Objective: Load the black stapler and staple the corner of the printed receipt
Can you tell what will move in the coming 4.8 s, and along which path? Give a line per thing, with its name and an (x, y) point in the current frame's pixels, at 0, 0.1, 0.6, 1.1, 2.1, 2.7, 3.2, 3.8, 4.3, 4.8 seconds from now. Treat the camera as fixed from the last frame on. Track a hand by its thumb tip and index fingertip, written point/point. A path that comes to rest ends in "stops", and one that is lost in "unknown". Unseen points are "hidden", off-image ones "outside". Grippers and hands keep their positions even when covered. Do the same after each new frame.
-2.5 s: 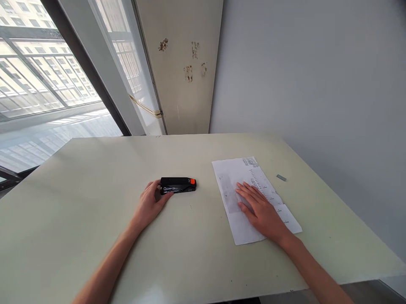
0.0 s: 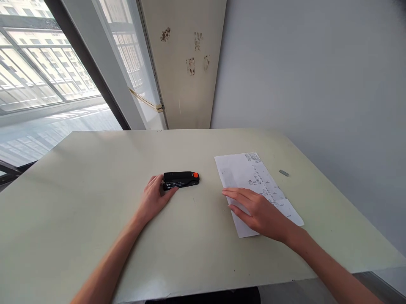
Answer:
black stapler with orange button: (181, 180) (181, 180) (179, 181) (178, 183) (200, 204) (201, 204) (201, 204) (196, 207) (183, 228) (195, 214)
left hand: (176, 187)/(170, 186) (175, 187)/(169, 187) (174, 188)/(170, 184) (175, 191)/(171, 185) (188, 211)/(186, 209) (187, 212)/(185, 208) (163, 206)/(164, 199) (141, 183)/(157, 185) (166, 187)/(168, 183) (167, 184)/(167, 185)
right hand: (232, 208)/(220, 196) (228, 205)/(216, 193) (192, 187)/(182, 174) (187, 187)/(184, 182) (209, 207)/(206, 201) (219, 193)/(212, 189) (217, 196)/(210, 192) (196, 213)/(199, 207) (185, 224)/(183, 231) (197, 215)/(195, 217)

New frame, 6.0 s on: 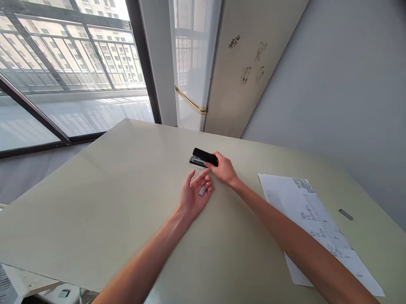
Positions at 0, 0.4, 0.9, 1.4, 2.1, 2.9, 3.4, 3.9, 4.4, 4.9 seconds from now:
silver strip of staples: (346, 215) (346, 215) (346, 215) (346, 215) (346, 215) (346, 215) (346, 215) (346, 215) (346, 215) (356, 208)
silver strip of staples: (202, 191) (205, 192) (224, 210) (239, 219) (347, 211) (349, 218) stops
left hand: (197, 171)/(208, 170) (199, 172)/(210, 173) (222, 183)/(239, 194) (235, 190)/(252, 199) (228, 187)/(240, 191) (223, 185)/(230, 184) (223, 185)/(229, 185) (221, 184)/(227, 184) (221, 184)/(225, 182) (219, 183)/(222, 181)
right hand: (207, 163)/(208, 158) (214, 176)/(206, 168) (232, 212)/(229, 212) (244, 232)/(242, 216) (356, 214)/(350, 214) (300, 197)/(295, 201) (292, 198)/(290, 204) (293, 198)/(291, 203) (292, 198)/(291, 203) (365, 191)/(358, 193)

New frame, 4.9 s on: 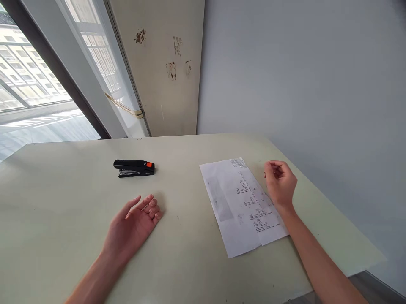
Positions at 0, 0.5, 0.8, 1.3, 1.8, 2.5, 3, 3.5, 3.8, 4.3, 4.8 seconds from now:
black stapler with orange button: (134, 168) (134, 168) (134, 168) (134, 168) (134, 168) (134, 168) (134, 168) (134, 168) (138, 166) (203, 185) (217, 196)
printed paper receipt: (240, 204) (240, 204) (240, 204) (230, 205) (191, 212) (117, 266) (117, 251) (118, 244) stops
silver strip of staples: (271, 174) (272, 170) (270, 174) (225, 191) (142, 224) stops
left hand: (143, 202)/(147, 198) (143, 202)/(146, 198) (144, 202)/(147, 198) (145, 201)/(149, 199) (183, 246)/(187, 217) (131, 236)/(131, 209) (118, 230)/(115, 205) (131, 174)/(129, 158) (141, 167)/(136, 163) (202, 187)/(197, 180) (217, 200)/(211, 193)
right hand: (267, 165)/(266, 167) (267, 175)/(269, 171) (263, 172)/(264, 168) (236, 178)/(234, 176) (229, 182)/(227, 184) (226, 190)/(224, 193) (225, 192)/(223, 195) (225, 193)/(223, 195) (226, 192)/(223, 195) (233, 182)/(230, 183) (230, 182)/(227, 185)

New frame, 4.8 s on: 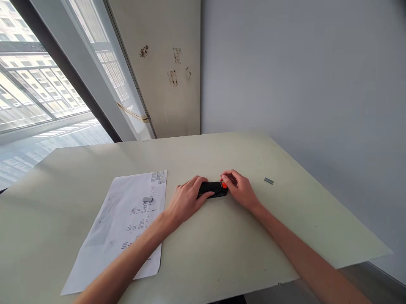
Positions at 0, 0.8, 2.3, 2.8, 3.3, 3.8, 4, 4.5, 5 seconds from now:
silver strip of staples: (148, 199) (148, 199) (148, 199) (148, 199) (137, 196) (171, 198) (176, 198) (177, 197) (172, 197)
left hand: (211, 192)/(206, 186) (183, 202)/(184, 194) (174, 201)/(177, 200) (150, 202)/(154, 195) (146, 198)/(150, 196) (173, 198)/(181, 197) (176, 201)/(184, 199) (176, 199)/(183, 198) (177, 201)/(183, 196)
right hand: (223, 176)/(222, 179) (222, 177)/(216, 182) (208, 197)/(208, 192) stops

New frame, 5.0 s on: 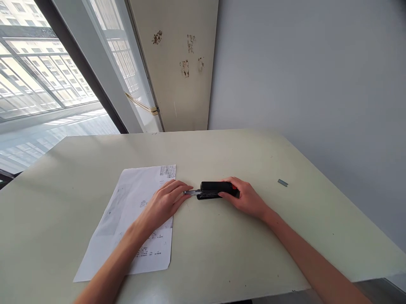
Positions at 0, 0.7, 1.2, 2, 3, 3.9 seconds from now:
black stapler with orange button: (218, 190) (217, 202) (215, 204) (214, 204) (214, 202) (218, 198)
printed paper receipt: (134, 218) (134, 218) (134, 218) (139, 217) (153, 255) (163, 266)
silver strip of staples: (189, 193) (199, 210) hidden hidden hidden hidden
left hand: (188, 195)/(194, 190) (198, 214)/(197, 212) (202, 210)/(199, 209) (157, 172)/(154, 165) (173, 186)/(168, 193) (187, 230)/(195, 213)
right hand: (220, 193)/(219, 186) (219, 205)/(217, 197) (216, 209)/(215, 200) (216, 208)/(216, 200) (213, 206)/(214, 199) (216, 203)/(218, 196)

